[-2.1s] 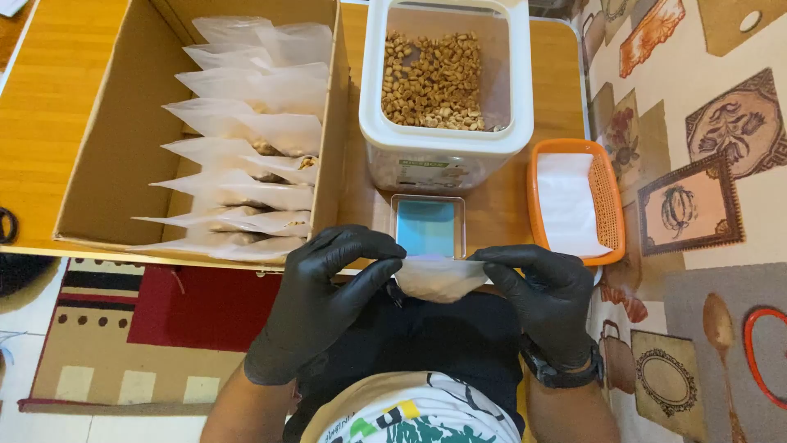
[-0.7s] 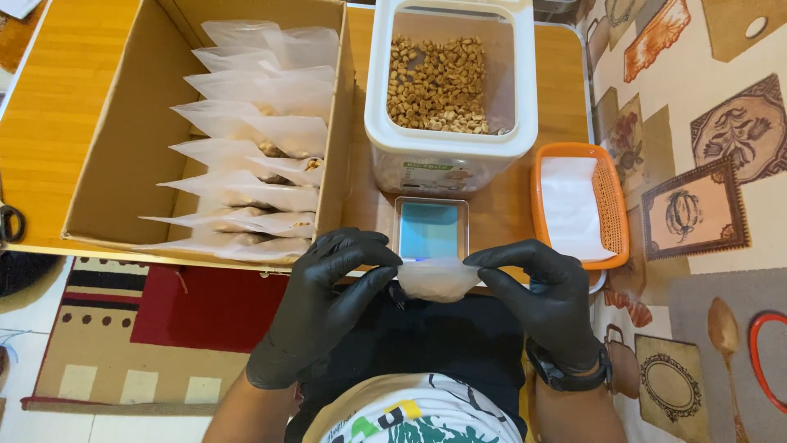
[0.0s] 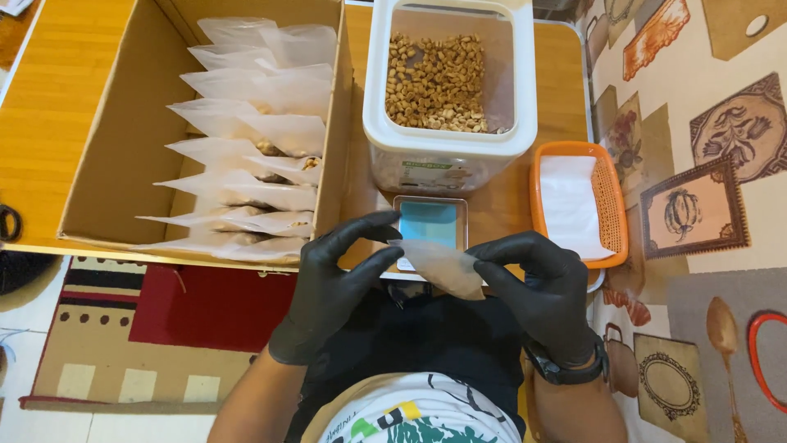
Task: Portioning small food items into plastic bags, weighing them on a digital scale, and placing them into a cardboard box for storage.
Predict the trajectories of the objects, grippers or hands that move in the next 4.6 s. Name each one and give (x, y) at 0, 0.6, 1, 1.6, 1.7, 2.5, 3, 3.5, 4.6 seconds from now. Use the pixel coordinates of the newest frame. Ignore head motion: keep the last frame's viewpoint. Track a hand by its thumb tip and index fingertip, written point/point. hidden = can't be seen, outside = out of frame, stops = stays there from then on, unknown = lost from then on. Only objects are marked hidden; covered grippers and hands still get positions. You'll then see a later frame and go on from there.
translucent plastic bag filled with snacks: (443, 268) (409, 267) (433, 277) (437, 278) (431, 287) (405, 286) (324, 270) (114, 193) (105, 205)
left hand: (403, 253)/(398, 219) (353, 228)/(341, 228) (435, 308)/(425, 262) (432, 307)/(430, 268) (428, 309)/(424, 271) (393, 305)/(392, 264) (236, 274)/(243, 257) outside outside
right hand: (481, 265)/(481, 254) (454, 264)/(451, 255) (469, 235)/(463, 226) (408, 223)/(414, 218) (399, 263)/(396, 221) (417, 271)/(415, 257) (332, 261)/(338, 242) (115, 149)/(115, 135) (101, 186)/(134, 185)

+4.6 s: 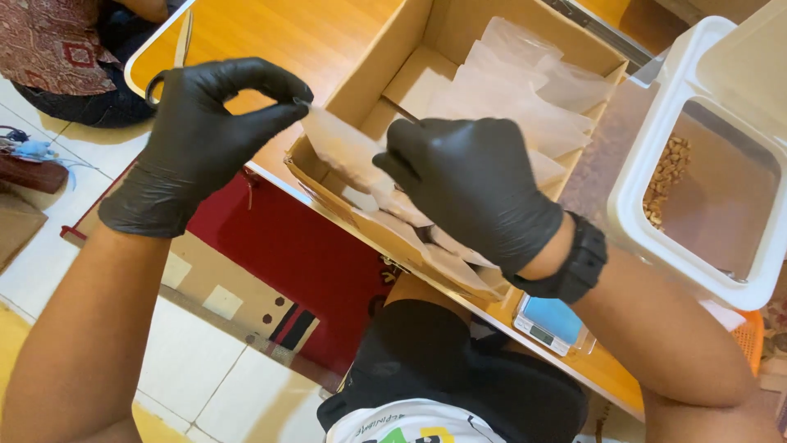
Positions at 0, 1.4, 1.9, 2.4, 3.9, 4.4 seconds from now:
translucent plastic bag filled with snacks: (350, 158) (329, 188) (347, 193) stops
left hand: (303, 104)/(304, 96) (283, 166)/(291, 157) (250, 160)/(255, 151) (442, 344)/(451, 362) (615, 350)/(628, 344) (700, 427)/(728, 403)
right hand: (384, 152)/(424, 171) (386, 214)/(382, 212) (444, 247)/(445, 243) (586, 349)/(589, 365) (670, 387)/(679, 373) outside/(765, 433)

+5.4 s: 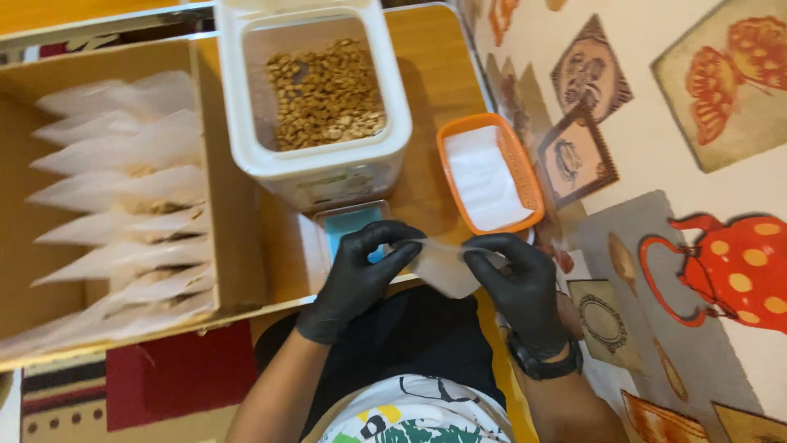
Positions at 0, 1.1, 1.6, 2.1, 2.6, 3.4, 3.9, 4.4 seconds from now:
empty translucent plastic bag: (445, 267) (353, 299) (348, 294) (349, 296) (341, 289) (342, 297) (346, 297) (350, 293)
left hand: (423, 247)/(421, 235) (290, 296)/(287, 288) (289, 290)/(288, 285) (279, 295)/(287, 302) (265, 295)/(274, 293) (269, 295)/(271, 302) (283, 300)/(281, 310) (280, 301)/(274, 300)
right hand: (466, 251)/(464, 238) (399, 264)/(395, 274) (407, 246)/(401, 261) (414, 237)/(408, 262) (407, 243)/(406, 249) (403, 238)/(402, 246) (414, 238)/(410, 242) (420, 238)/(416, 246)

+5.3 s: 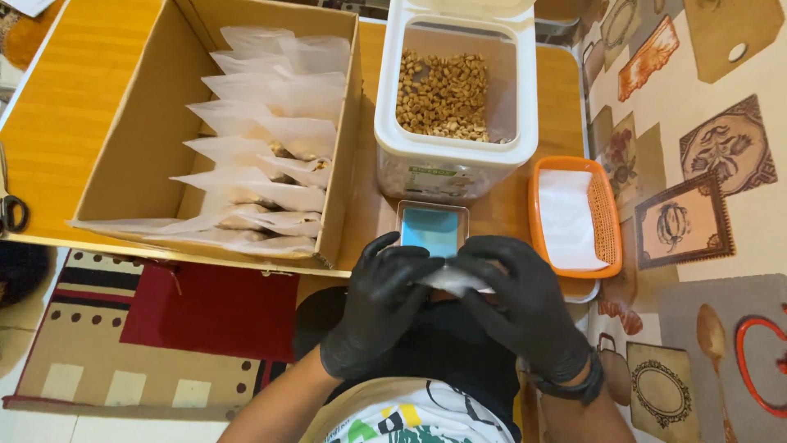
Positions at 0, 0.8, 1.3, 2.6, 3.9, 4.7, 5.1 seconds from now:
empty translucent plastic bag: (453, 279) (449, 280) (445, 235) (431, 242) (431, 250) (433, 258) (435, 259)
left hand: (427, 275)/(438, 261) (427, 276)/(439, 263) (451, 288)/(436, 246) (400, 260)/(398, 258) (411, 270)/(409, 261) (403, 299)/(409, 305) (395, 272)/(412, 272)
right hand: (461, 284)/(453, 256) (474, 278)/(451, 257) (483, 252)/(479, 226) (455, 265)/(465, 260) (450, 266)/(451, 259) (472, 310)/(466, 321) (478, 287)/(467, 296)

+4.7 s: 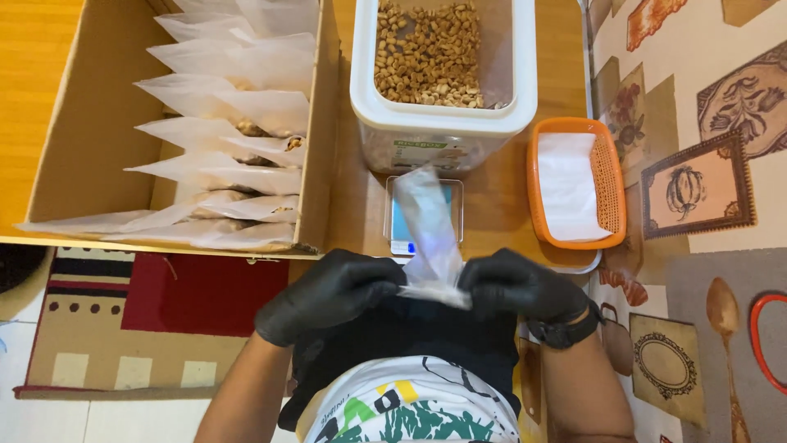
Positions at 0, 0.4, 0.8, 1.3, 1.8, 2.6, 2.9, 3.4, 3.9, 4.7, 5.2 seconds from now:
empty translucent plastic bag: (429, 240) (431, 240) (438, 251) (429, 289) (423, 281) (411, 279) (427, 264) (437, 196) (433, 200) (425, 211) (433, 215)
left hand: (398, 286)/(404, 292) (388, 256)/(407, 255) (430, 277)/(430, 263) (411, 258)/(407, 251) (408, 270)/(412, 257) (408, 266)/(414, 248) (380, 246)/(393, 262) (432, 263)/(439, 248) (404, 223)/(392, 220) (401, 243)/(397, 246) (395, 233)/(393, 234)
right hand: (472, 294)/(466, 305) (479, 268)/(466, 278) (482, 258)/(468, 262) (451, 278)/(448, 268) (462, 289)/(444, 260) (446, 267)/(448, 253) (441, 272)/(458, 261) (461, 227)/(481, 214) (446, 239)/(465, 229) (455, 252)/(465, 249) (453, 241)/(463, 240)

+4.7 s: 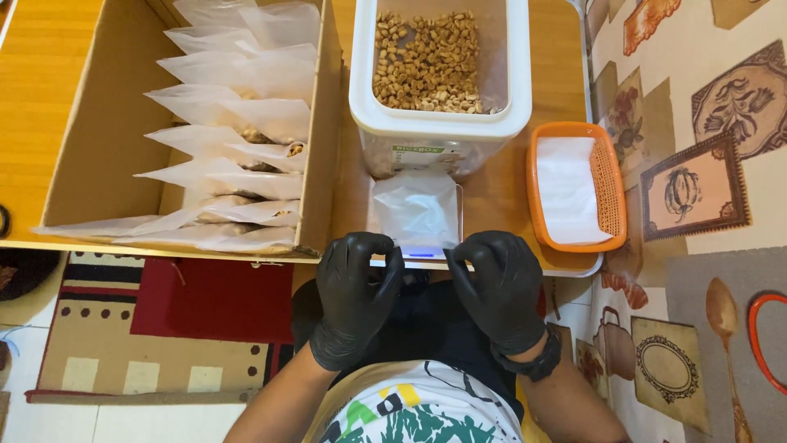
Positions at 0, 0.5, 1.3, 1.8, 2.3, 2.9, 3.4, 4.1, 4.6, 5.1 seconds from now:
empty translucent plastic bag: (418, 215) (425, 219) (430, 228) (426, 221) (420, 212) (422, 219) (422, 214) (425, 210) (433, 236) (434, 237)
left hand: (395, 247)/(390, 249) (389, 237)/(386, 238) (394, 245)/(395, 236) (394, 248)/(398, 236) (394, 247)/(386, 249) (391, 251)/(388, 258) (390, 239)/(389, 240) (394, 241)/(389, 245) (414, 246)/(409, 237) (411, 241)/(409, 233)
right hand: (448, 255)/(458, 252) (445, 244)/(455, 243) (454, 246)/(450, 237) (450, 248)/(453, 238) (452, 247)/(455, 245) (447, 247)/(457, 245) (451, 238)/(461, 238) (459, 234)/(462, 247) (443, 264)/(449, 233) (447, 262)/(441, 242)

